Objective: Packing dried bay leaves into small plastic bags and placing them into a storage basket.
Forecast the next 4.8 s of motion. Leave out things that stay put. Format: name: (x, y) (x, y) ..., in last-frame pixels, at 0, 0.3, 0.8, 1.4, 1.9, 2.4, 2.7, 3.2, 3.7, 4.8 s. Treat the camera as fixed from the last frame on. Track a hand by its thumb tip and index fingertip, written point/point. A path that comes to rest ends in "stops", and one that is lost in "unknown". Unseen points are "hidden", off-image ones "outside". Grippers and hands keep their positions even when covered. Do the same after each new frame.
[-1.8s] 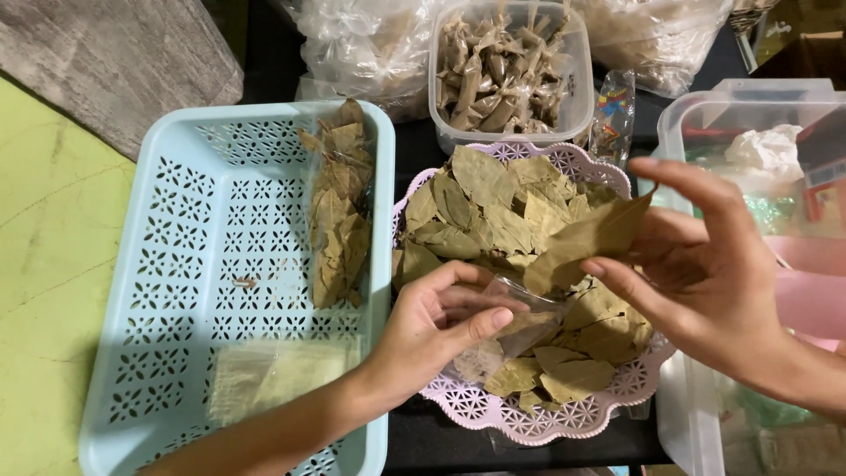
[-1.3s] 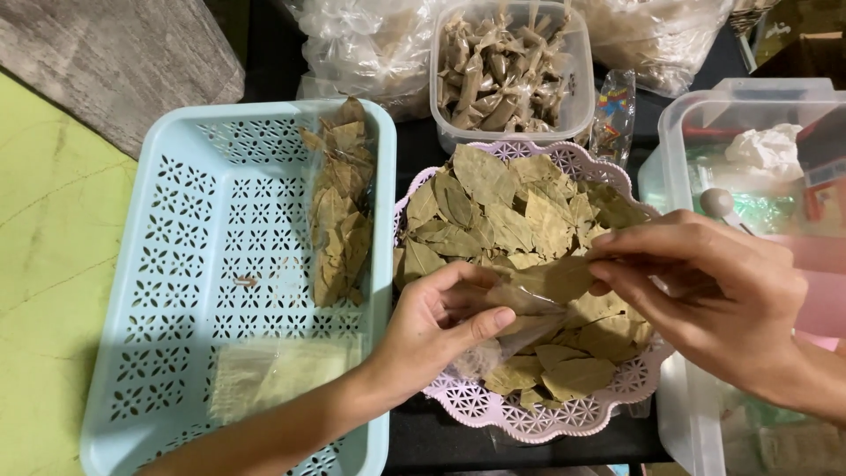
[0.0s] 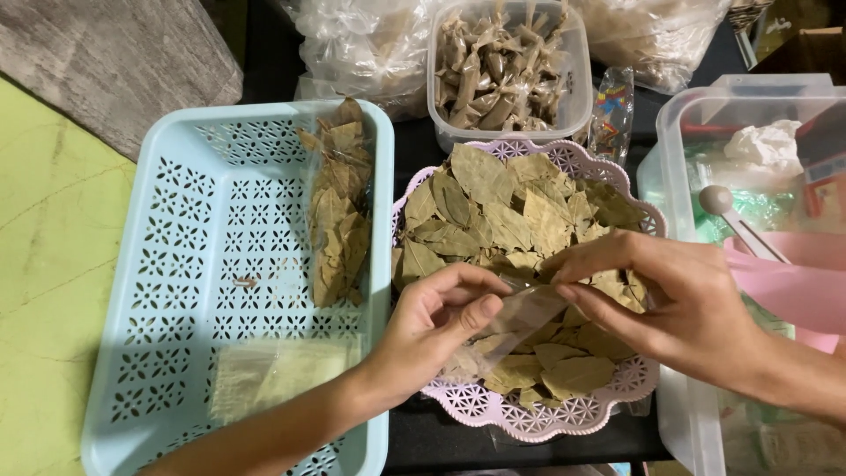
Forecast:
small clear bag with bay leaves: (502, 331) (502, 323) (512, 296) (522, 295) (514, 333) (512, 339) (520, 327) (520, 315) (515, 323) (506, 311)
large pointed bay leaf: (531, 304) (531, 296) (554, 248) (545, 270) (529, 307) (518, 307) hidden hidden hidden hidden
left hand: (496, 311)/(506, 292) (496, 315)/(505, 287) (495, 310)/(486, 290) (504, 321)/(498, 281) (515, 335)/(528, 311) (511, 334)/(518, 318) (505, 328)/(509, 306) (504, 321)/(505, 302) (501, 320)/(503, 304) (490, 310)/(495, 289)
right hand: (568, 298)/(566, 272) (570, 284)/(566, 276) (617, 233)/(635, 215) (595, 252)/(589, 231) (554, 312)/(527, 291) (560, 302)/(531, 284) (606, 225)/(581, 211) (592, 274)/(563, 245) (596, 280)/(566, 251) (609, 226)/(595, 195)

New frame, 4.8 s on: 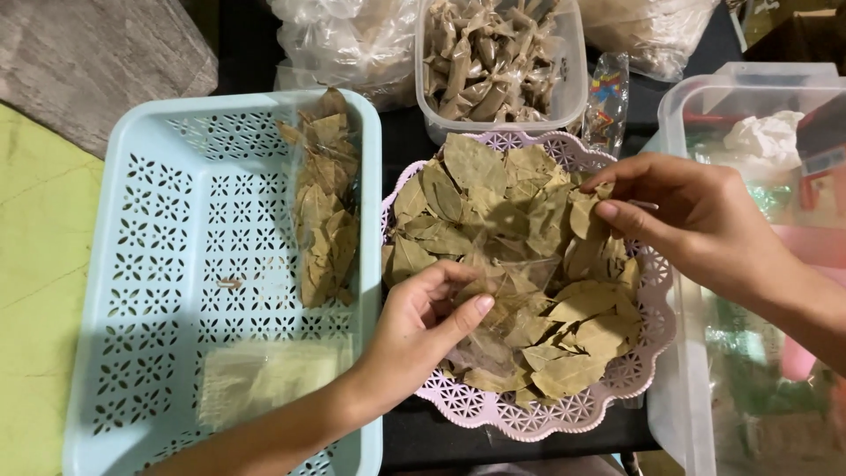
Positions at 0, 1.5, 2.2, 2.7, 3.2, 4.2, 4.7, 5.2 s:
small clear bag with bay leaves: (502, 309) (507, 309) (506, 317) (510, 321) (518, 324) (516, 322) (506, 323) (520, 315)
broad green bay leaves: (587, 214) (582, 219) (571, 251) (579, 250) (557, 276) (545, 289) stops
left hand: (486, 309)/(490, 287) (492, 316)/(493, 289) (497, 317)/(503, 299) (502, 322)/(505, 303) (503, 329)/(507, 308) (485, 338)/(507, 266) (491, 327)/(497, 256) (491, 348)/(503, 249)
right hand: (606, 221)/(592, 189) (616, 231)/(605, 174) (609, 259)/(592, 211) (620, 249)/(597, 206) (601, 266)/(582, 225) (585, 269)/(581, 252) (585, 287)/(583, 261) (582, 276)/(567, 257)

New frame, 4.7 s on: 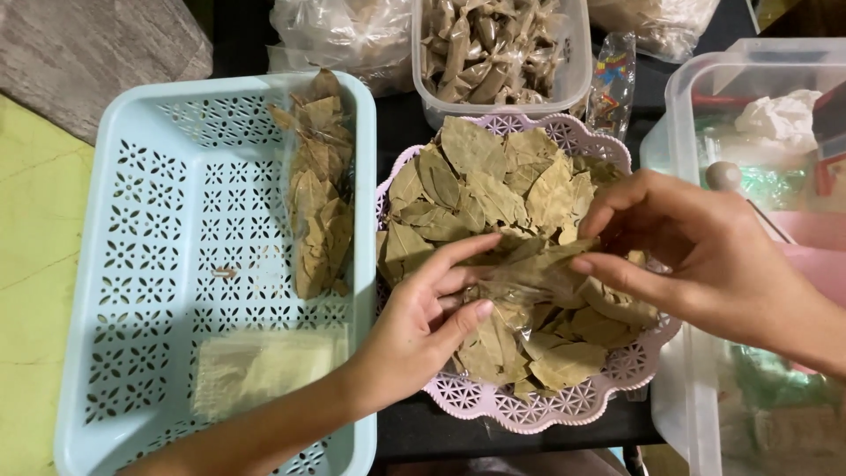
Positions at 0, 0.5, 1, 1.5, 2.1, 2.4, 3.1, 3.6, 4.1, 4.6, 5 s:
small clear bag with bay leaves: (508, 309) (522, 301) (515, 302) (514, 308) (515, 326) (522, 336) (506, 308) (515, 312) (510, 293) stops
broad green bay leaves: (539, 270) (544, 274) (544, 268) (535, 285) (530, 308) (532, 315) (508, 282) (520, 280) (502, 280) stops
left hand: (492, 313)/(498, 241) (492, 334)/(505, 232) (483, 308)/(490, 230) (489, 320)/(503, 252) (498, 320)/(521, 269) (510, 345)/(529, 291) (497, 308)/(506, 246) (498, 319)/(508, 268) (489, 299)/(494, 265) (489, 300)/(495, 272) (487, 299)/(488, 273)
right hand: (590, 271)/(588, 245) (587, 260)/(571, 240) (583, 257)/(563, 231) (578, 276)/(574, 248) (568, 335)/(545, 277) (573, 323)/(552, 305) (561, 326)/(525, 263) (571, 287)/(542, 253) (608, 230)/(582, 216) (624, 237)/(609, 218) (572, 225)/(545, 202)

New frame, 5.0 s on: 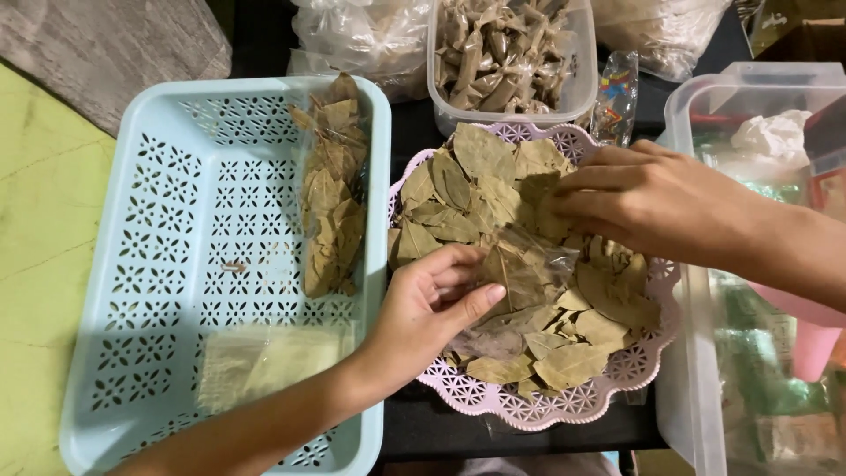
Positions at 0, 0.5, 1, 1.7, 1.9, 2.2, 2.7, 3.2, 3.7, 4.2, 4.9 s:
brownish oval bay leaf: hidden (597, 174) (542, 215) (513, 259) hidden hidden hidden hidden hidden hidden hidden
small olive bay leaf: hidden hidden hidden hidden hidden hidden hidden hidden hidden (610, 199) (543, 237)
right hand: (579, 231)/(553, 208) (641, 187)/(650, 48) (570, 234)/(577, 176) (540, 260)/(518, 243) (558, 246)/(524, 218) (552, 278)/(555, 255) (584, 238)/(576, 240) (598, 223)/(595, 212) (623, 251)/(600, 217) (627, 182)/(623, 173) (571, 228)/(561, 208)

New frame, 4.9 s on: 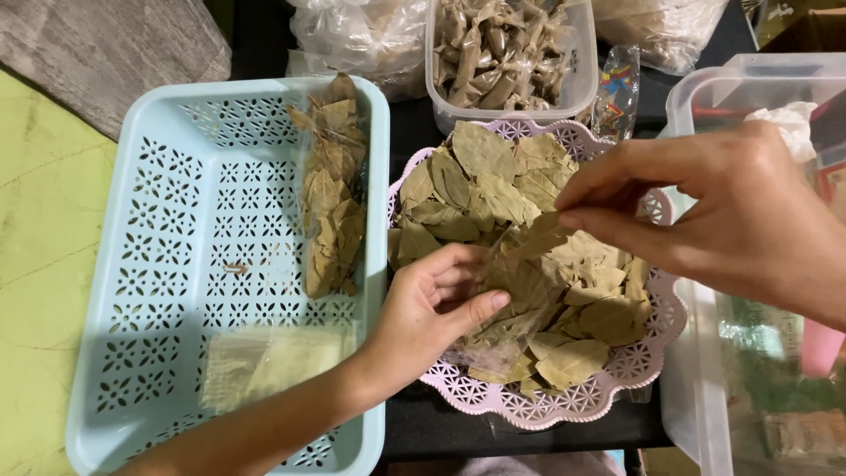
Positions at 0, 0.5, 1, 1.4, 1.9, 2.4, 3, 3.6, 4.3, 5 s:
small clear bag with bay leaves: (510, 296) (510, 296) (512, 296) (509, 296) (513, 298) (521, 301) (565, 313) (232, 114) (268, 120) (268, 120)
small olive bay leaf: (542, 235) (563, 225) (589, 199) (559, 230) (520, 264) hidden hidden hidden hidden hidden
left hand: (505, 302)/(503, 269) (505, 302)/(503, 265) (505, 303)/(503, 267) (505, 303)/(503, 267) (503, 305)/(503, 269) (498, 300)/(497, 273) (511, 319)/(520, 298) (204, 117)/(206, 98) (235, 108)/(198, 70) (322, 363)/(328, 340)
right hand: (569, 226)/(559, 205) (588, 214)/(581, 186) (614, 175)/(601, 155) (578, 217)/(566, 191) (539, 281)/(526, 264) (609, 257)/(575, 236) (603, 305)/(565, 263) (584, 277)/(559, 262) (581, 276)/(557, 263) (582, 283)/(559, 268)

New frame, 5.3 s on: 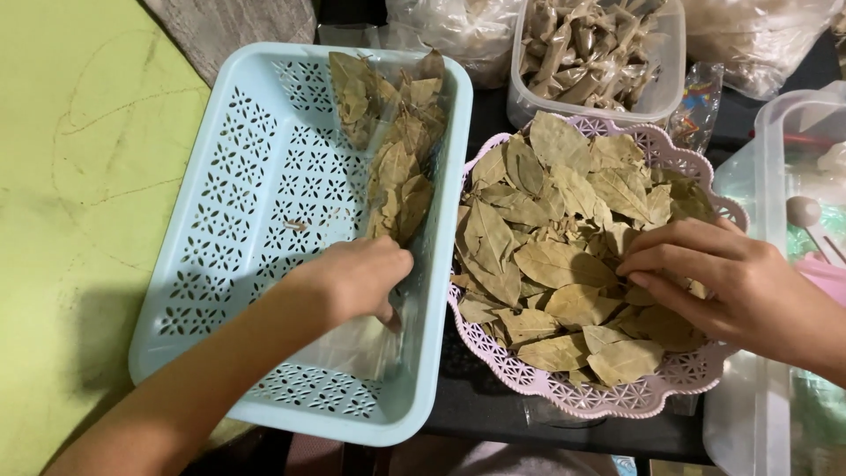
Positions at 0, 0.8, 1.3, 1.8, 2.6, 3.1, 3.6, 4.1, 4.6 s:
empty clear plastic bag: (354, 336) (510, 310) (572, 306) (592, 294) (630, 305) (601, 306) (594, 309) (595, 307) (588, 289)
left hand: (392, 336)/(388, 301) (483, 275)/(480, 292) (538, 291)/(541, 294) (573, 291)/(581, 263) (618, 324)/(640, 287) (600, 309)/(615, 303) (587, 304)/(582, 301) (583, 306)/(592, 298) (582, 291)/(590, 286)
right hand: (646, 286)/(625, 269) (642, 289)/(626, 269) (667, 316)/(625, 247) (679, 274)/(653, 257) (670, 291)/(657, 277) (635, 284)/(628, 263) (661, 277)/(642, 239) (652, 286)/(645, 247) (674, 251)/(649, 219)

